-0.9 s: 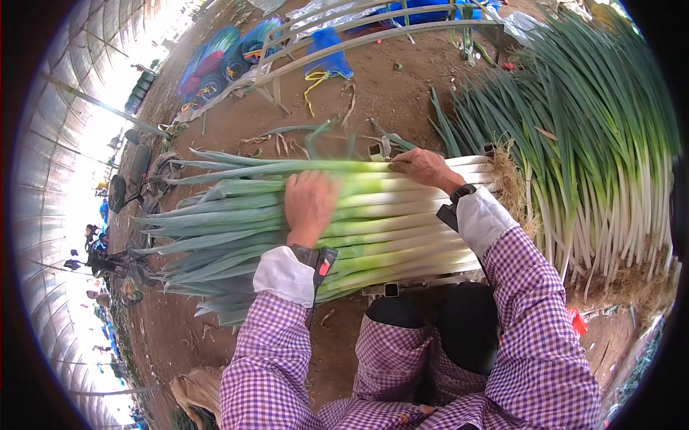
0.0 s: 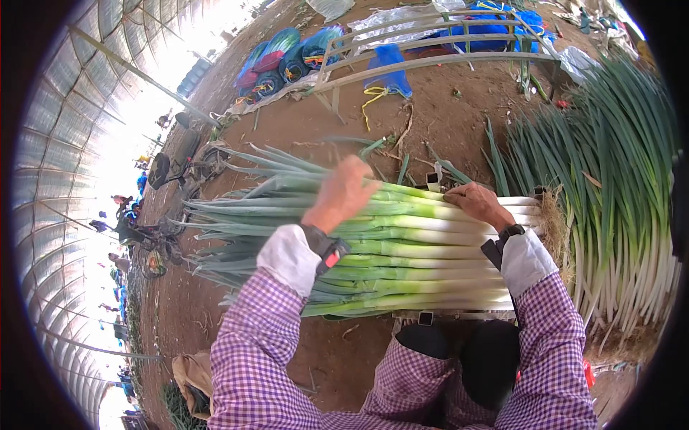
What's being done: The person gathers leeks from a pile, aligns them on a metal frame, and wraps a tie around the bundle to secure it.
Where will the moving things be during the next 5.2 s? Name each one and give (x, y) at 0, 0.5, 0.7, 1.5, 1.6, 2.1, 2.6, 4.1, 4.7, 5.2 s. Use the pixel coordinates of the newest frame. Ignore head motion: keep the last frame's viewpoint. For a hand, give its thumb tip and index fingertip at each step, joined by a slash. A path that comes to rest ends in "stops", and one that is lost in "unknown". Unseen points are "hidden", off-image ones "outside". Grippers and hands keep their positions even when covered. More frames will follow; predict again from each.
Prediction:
long leek with green leaves: (396, 191) (397, 191) (396, 191) (393, 191) (391, 189) (394, 191) (401, 190) (422, 195) stops
left hand: (376, 186)/(368, 177) (330, 174)/(332, 171) (321, 172)/(321, 169) (291, 188)/(289, 186) (289, 186)/(287, 183) (304, 196)/(301, 195) (292, 172)/(290, 168) (403, 249)/(392, 208) (413, 255)/(402, 215) (416, 260)/(406, 220)
right hand: (448, 196)/(447, 197) (449, 196)/(447, 196) (449, 196)/(447, 195) (447, 197)/(447, 197) (447, 197)/(447, 196) (447, 198)/(449, 197) (450, 195)/(448, 195) (461, 215)/(465, 190) (474, 263)/(490, 227) (473, 263)/(491, 228)

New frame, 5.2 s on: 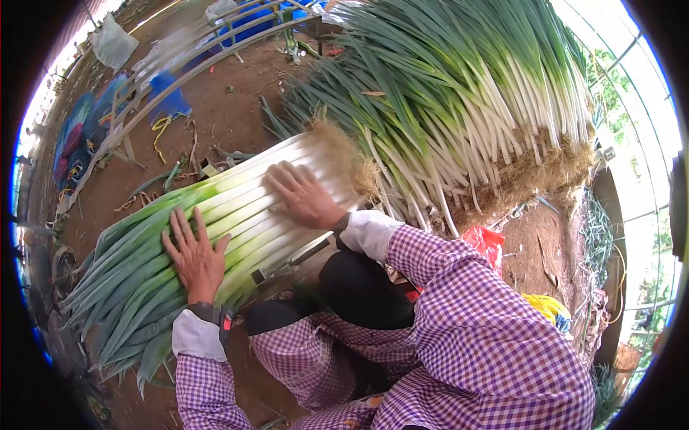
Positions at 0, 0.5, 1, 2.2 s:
small handful of leeks: hidden hidden (364, 203) (381, 159)
right hand: (272, 211)/(268, 174) (356, 167)/(355, 149) (377, 221)/(376, 220) (391, 183)/(394, 165)

